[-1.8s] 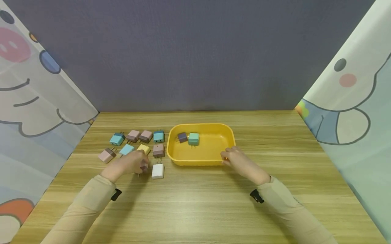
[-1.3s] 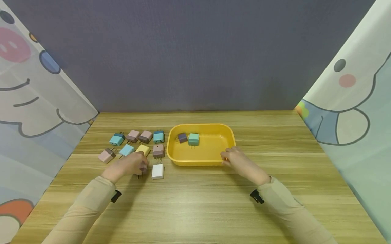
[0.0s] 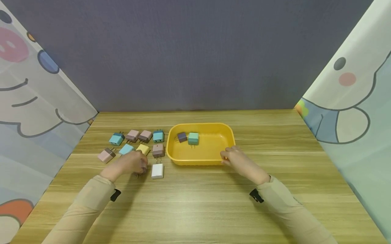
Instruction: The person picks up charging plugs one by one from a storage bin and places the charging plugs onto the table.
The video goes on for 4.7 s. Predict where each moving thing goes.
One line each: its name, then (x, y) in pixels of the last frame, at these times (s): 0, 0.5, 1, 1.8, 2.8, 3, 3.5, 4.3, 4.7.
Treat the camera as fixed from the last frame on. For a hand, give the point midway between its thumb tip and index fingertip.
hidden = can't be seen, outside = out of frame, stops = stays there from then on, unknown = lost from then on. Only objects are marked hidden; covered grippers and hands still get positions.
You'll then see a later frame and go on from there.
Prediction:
left hand: (142, 170) (152, 157) (164, 149) (178, 138) (193, 129) (196, 128) (198, 130) (198, 138) (197, 141)

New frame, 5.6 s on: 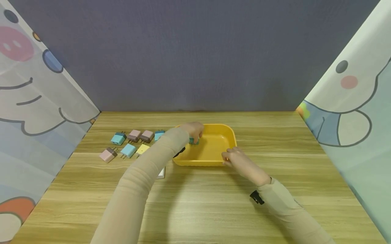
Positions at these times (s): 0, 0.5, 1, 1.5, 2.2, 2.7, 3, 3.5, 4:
mint green charging plug: (194, 140) (193, 140) (192, 140) (190, 141) (184, 143) (178, 145) (173, 146) (167, 148) (158, 150)
left hand: (198, 141) (196, 142) (196, 142) (195, 142) (188, 145) (180, 149) (175, 150) (167, 153) (157, 155)

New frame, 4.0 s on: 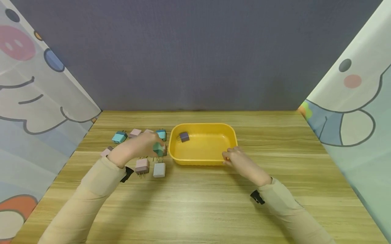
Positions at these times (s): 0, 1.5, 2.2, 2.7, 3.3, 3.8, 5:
mint green charging plug: (158, 150) (130, 158) (126, 162) (126, 165) stops
left hand: (158, 155) (128, 161) (124, 166) (124, 169) (123, 170) (123, 170) (135, 158)

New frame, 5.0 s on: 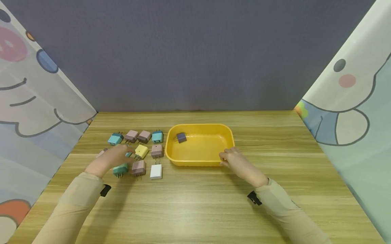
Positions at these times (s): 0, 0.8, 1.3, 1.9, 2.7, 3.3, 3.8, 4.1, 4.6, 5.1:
left hand: (131, 159) (149, 146) (162, 139) (176, 132) (187, 131) (186, 133) (186, 134) (185, 136) (189, 132) (186, 137)

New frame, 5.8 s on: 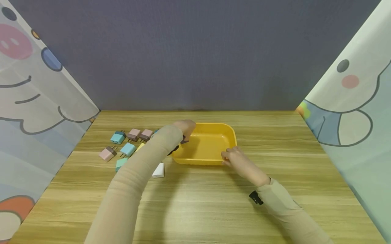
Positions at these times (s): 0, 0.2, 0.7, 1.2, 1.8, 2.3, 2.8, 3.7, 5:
dark purple charging plug: (185, 140) (185, 139) (184, 138) (184, 138) (179, 138) (169, 139) (160, 140) (138, 144) (114, 157)
left hand: (184, 139) (185, 138) (185, 137) (184, 136) (179, 139) (168, 141) (159, 142) (136, 145) (113, 157)

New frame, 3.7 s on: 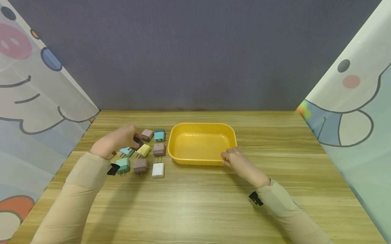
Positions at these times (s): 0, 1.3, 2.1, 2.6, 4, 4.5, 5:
dark purple charging plug: (137, 144) (114, 157) (104, 164) (103, 168) stops
left hand: (136, 145) (113, 158) (101, 165) (99, 168) (100, 169) unknown

